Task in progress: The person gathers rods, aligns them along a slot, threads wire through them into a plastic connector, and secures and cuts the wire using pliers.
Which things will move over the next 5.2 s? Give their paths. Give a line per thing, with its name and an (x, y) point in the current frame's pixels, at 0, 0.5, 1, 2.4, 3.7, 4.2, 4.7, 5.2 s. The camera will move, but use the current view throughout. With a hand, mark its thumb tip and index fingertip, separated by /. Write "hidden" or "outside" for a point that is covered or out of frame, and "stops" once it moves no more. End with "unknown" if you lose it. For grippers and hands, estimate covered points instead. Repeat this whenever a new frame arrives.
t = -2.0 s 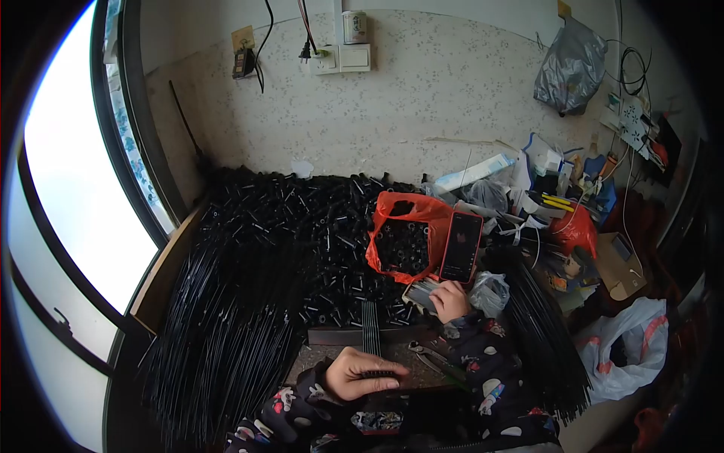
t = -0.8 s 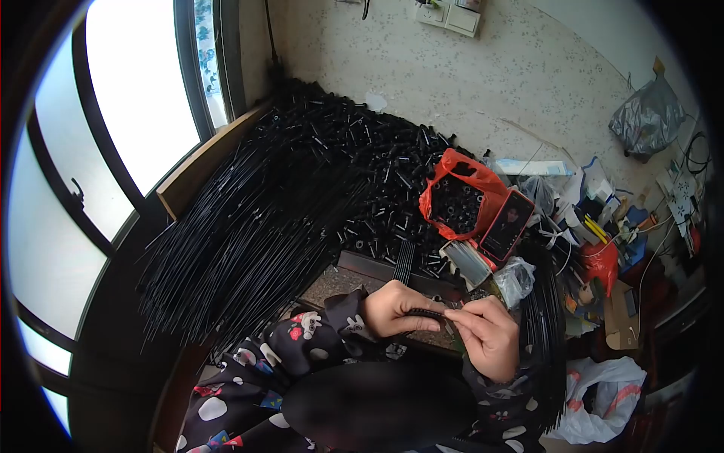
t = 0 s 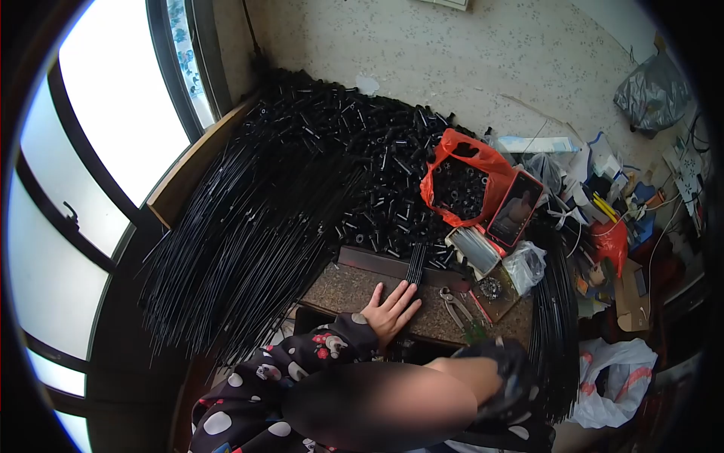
bundle of black rods: (412, 279) (399, 289) (399, 286) (400, 288) (401, 289) (399, 298) stops
left hand: (399, 328)/(415, 297) (382, 358)/(402, 313) (382, 345)/(400, 311) (383, 355)/(402, 312) (377, 358)/(404, 314) (377, 361)/(400, 322) stops
right hand: (415, 390)/(400, 389) (475, 254)/(477, 248) (467, 245)/(468, 245) (427, 260)/(422, 257) (424, 259)/(420, 255) (473, 252)/(474, 248) unknown

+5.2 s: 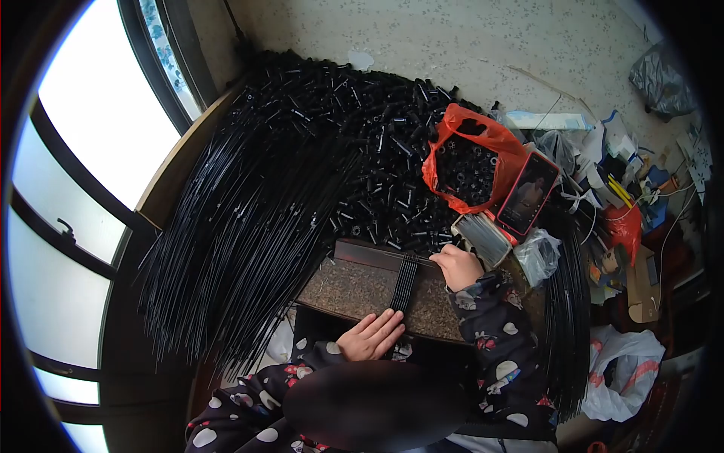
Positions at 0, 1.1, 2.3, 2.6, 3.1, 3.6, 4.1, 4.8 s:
bundle of black rods: (402, 296) (400, 303) (510, 332) (419, 325) (423, 324) (427, 323) (419, 337) (417, 354)
thin metal wire: hidden hidden hidden hidden hidden (414, 311) (408, 326) (407, 334)
thin metal wire: (416, 258) hidden hidden hidden hidden (414, 318) (407, 332) (404, 338)
left hand: (381, 366)/(401, 324) (390, 382)/(399, 334) (442, 414)/(463, 382) (436, 315)/(443, 298) (392, 181)/(386, 164) (397, 153)/(394, 144) (386, 271)/(391, 261) (373, 309)/(374, 303)
right hand: (439, 262)/(431, 258) (396, 424)/(373, 375) (554, 313)/(535, 295) (415, 333)/(406, 326) (433, 317)/(424, 315) (423, 316)/(416, 314) (417, 332)/(411, 329) (418, 340)/(417, 334)

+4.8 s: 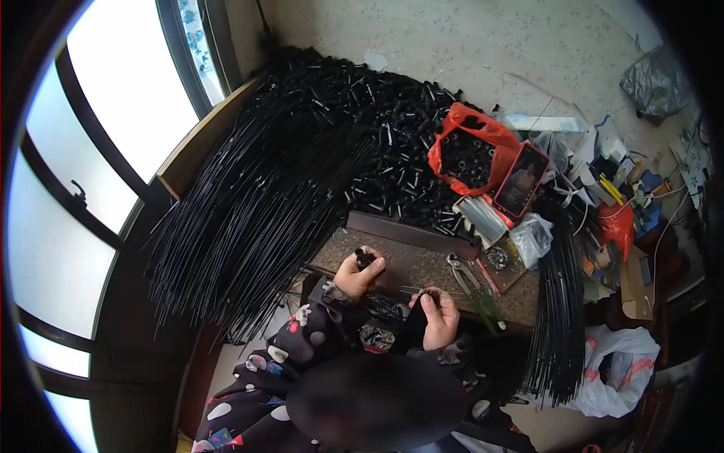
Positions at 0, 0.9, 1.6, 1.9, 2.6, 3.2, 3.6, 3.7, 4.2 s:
bundle of black rods: (423, 308) (403, 312) (405, 310) (406, 310) (405, 310) (404, 314) (394, 322) (390, 326) (401, 315)
black plastic connector: (366, 260) (395, 284) (399, 285) (401, 283) (400, 285) (401, 287) (394, 292) (388, 306) (404, 294)
black plastic connector: (360, 256) (359, 277) (362, 278) (365, 276) (363, 281) (378, 300) (366, 284) (360, 289) (409, 264)
thin metal wire: (414, 288) (401, 295) (404, 292) (406, 292) (405, 291) (405, 293) (393, 298) (397, 302) hidden
left hand: (383, 268)/(383, 264) (385, 289)/(395, 281) (390, 291)/(399, 283) (389, 288)/(398, 281) (390, 290)/(396, 280) (395, 298)/(397, 282) (386, 302)/(390, 292) (378, 313)/(387, 302) (412, 276)/(417, 260)
right hand: (425, 294)/(423, 289) (406, 298)/(412, 291) (407, 297)/(414, 291) (409, 297)/(415, 291) (408, 297)/(414, 291) (409, 299)/(409, 296) (399, 308)/(385, 299) (395, 313)/(380, 307) (404, 308)/(399, 309)

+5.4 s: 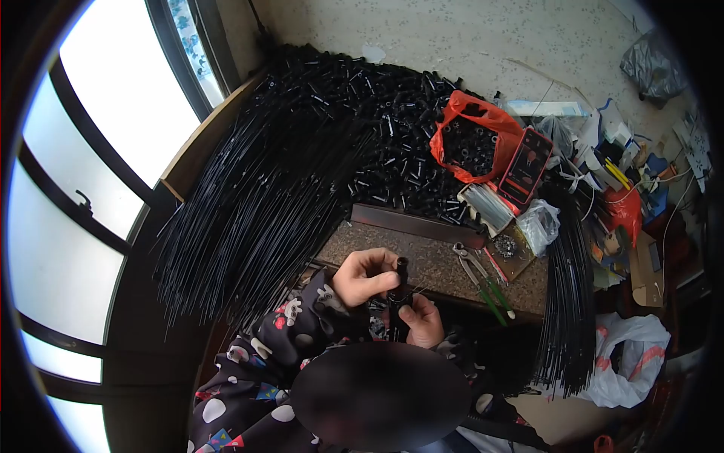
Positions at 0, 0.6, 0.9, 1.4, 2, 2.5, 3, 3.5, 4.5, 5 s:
bundle of black rods: (398, 317) (402, 324) (403, 327) (407, 337) (384, 302) (392, 283) (395, 285) (399, 276) (413, 236) (407, 261)
black plastic connector: (402, 273) (420, 279) (422, 285) (415, 334) (412, 291) (402, 264) (404, 263) (403, 263) (423, 218) (411, 251)
thin metal wire: (416, 292) hidden hidden hidden hidden hidden (412, 288) (419, 287) (435, 252) (431, 247)
left hand: (399, 287)/(403, 275) (403, 309)/(408, 291) (400, 302)/(399, 298) (387, 337)/(393, 328) (400, 321)/(407, 297) (412, 305)/(412, 280) (410, 299)/(412, 282) (421, 297)/(421, 284) (450, 254)/(449, 205) (435, 273)/(420, 213)
right hand: (401, 306)/(401, 306) (416, 308)/(408, 299) (416, 311)/(407, 302) (403, 336)/(397, 319) (403, 317)/(409, 305) (414, 290)/(425, 282) (403, 296)/(416, 283) (416, 291)/(430, 284) (479, 245)/(489, 217) (418, 284)/(430, 263)

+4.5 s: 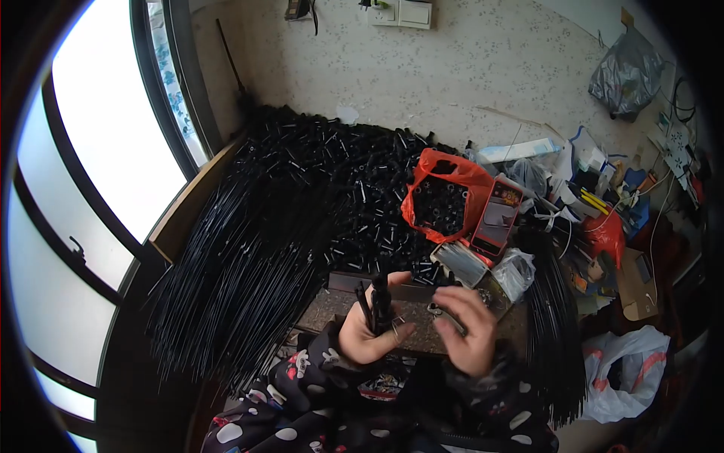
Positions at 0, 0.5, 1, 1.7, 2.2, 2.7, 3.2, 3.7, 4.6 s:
bundle of black rods: (374, 315) (370, 336) (369, 308) (377, 339) (316, 331) (307, 335) (306, 328) (300, 326) (316, 331)
green-handled pliers: (449, 320) (449, 320) (449, 320) (444, 341) (411, 359) (406, 352) (415, 349) (397, 366) (384, 374)
black plastic connector: (382, 298) (373, 328) (371, 292) (385, 327) (321, 317) (312, 318) (315, 313) (306, 314) (326, 319)
thin metal wire: (395, 327) (391, 323) (388, 319) (388, 368) hidden hidden hidden hidden hidden
left hand: (409, 328)/(406, 284) (397, 344)/(379, 295) (409, 324)/(397, 278) (409, 377)/(404, 297) (361, 383)/(321, 272) (352, 380)/(340, 308) (343, 377)/(334, 324) (346, 389)/(335, 327) (357, 356)/(346, 327)
right hand: (437, 317)/(445, 291) (379, 357)/(388, 340) (496, 246)/(507, 223) (444, 374)/(445, 362) (426, 417)/(435, 405) (411, 405)/(411, 375) (412, 385)/(414, 362) (402, 397)/(404, 368) (374, 409)/(367, 401)

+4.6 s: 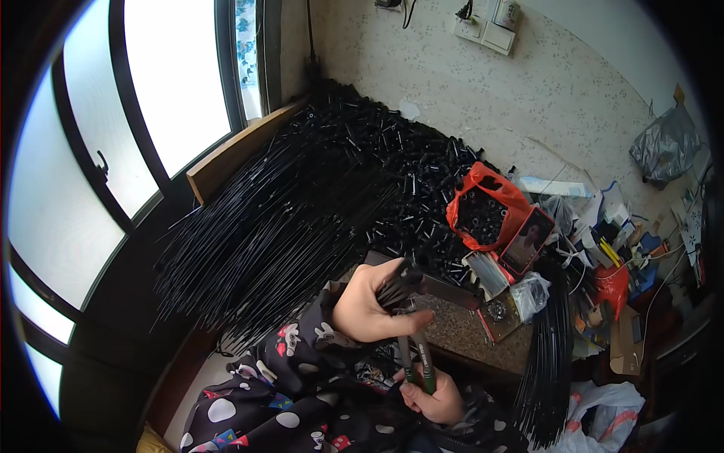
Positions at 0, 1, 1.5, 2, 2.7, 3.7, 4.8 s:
bundle of black rods: (395, 290) (385, 289) (379, 289) (398, 289) (376, 285) (412, 295) (414, 291)
green-handled pliers: (415, 353) (438, 343) (468, 331) (425, 361) (434, 341) (434, 353) (508, 307)
black plastic connector: (408, 280) (394, 274) (387, 279) (413, 284) (389, 275) (426, 288) (416, 283)
left hand: (430, 319)/(425, 291) (419, 312)/(411, 284) (396, 312)/(397, 296) (418, 310)/(416, 299) (416, 350)/(411, 284) (449, 330)/(434, 303) (451, 321)/(444, 288)
right hand: (405, 384)/(398, 376) (434, 376)/(435, 363) (458, 388)/(461, 370) (415, 404)/(403, 389) (443, 366)/(447, 350) (420, 390)/(409, 377) (493, 313)/(498, 304)

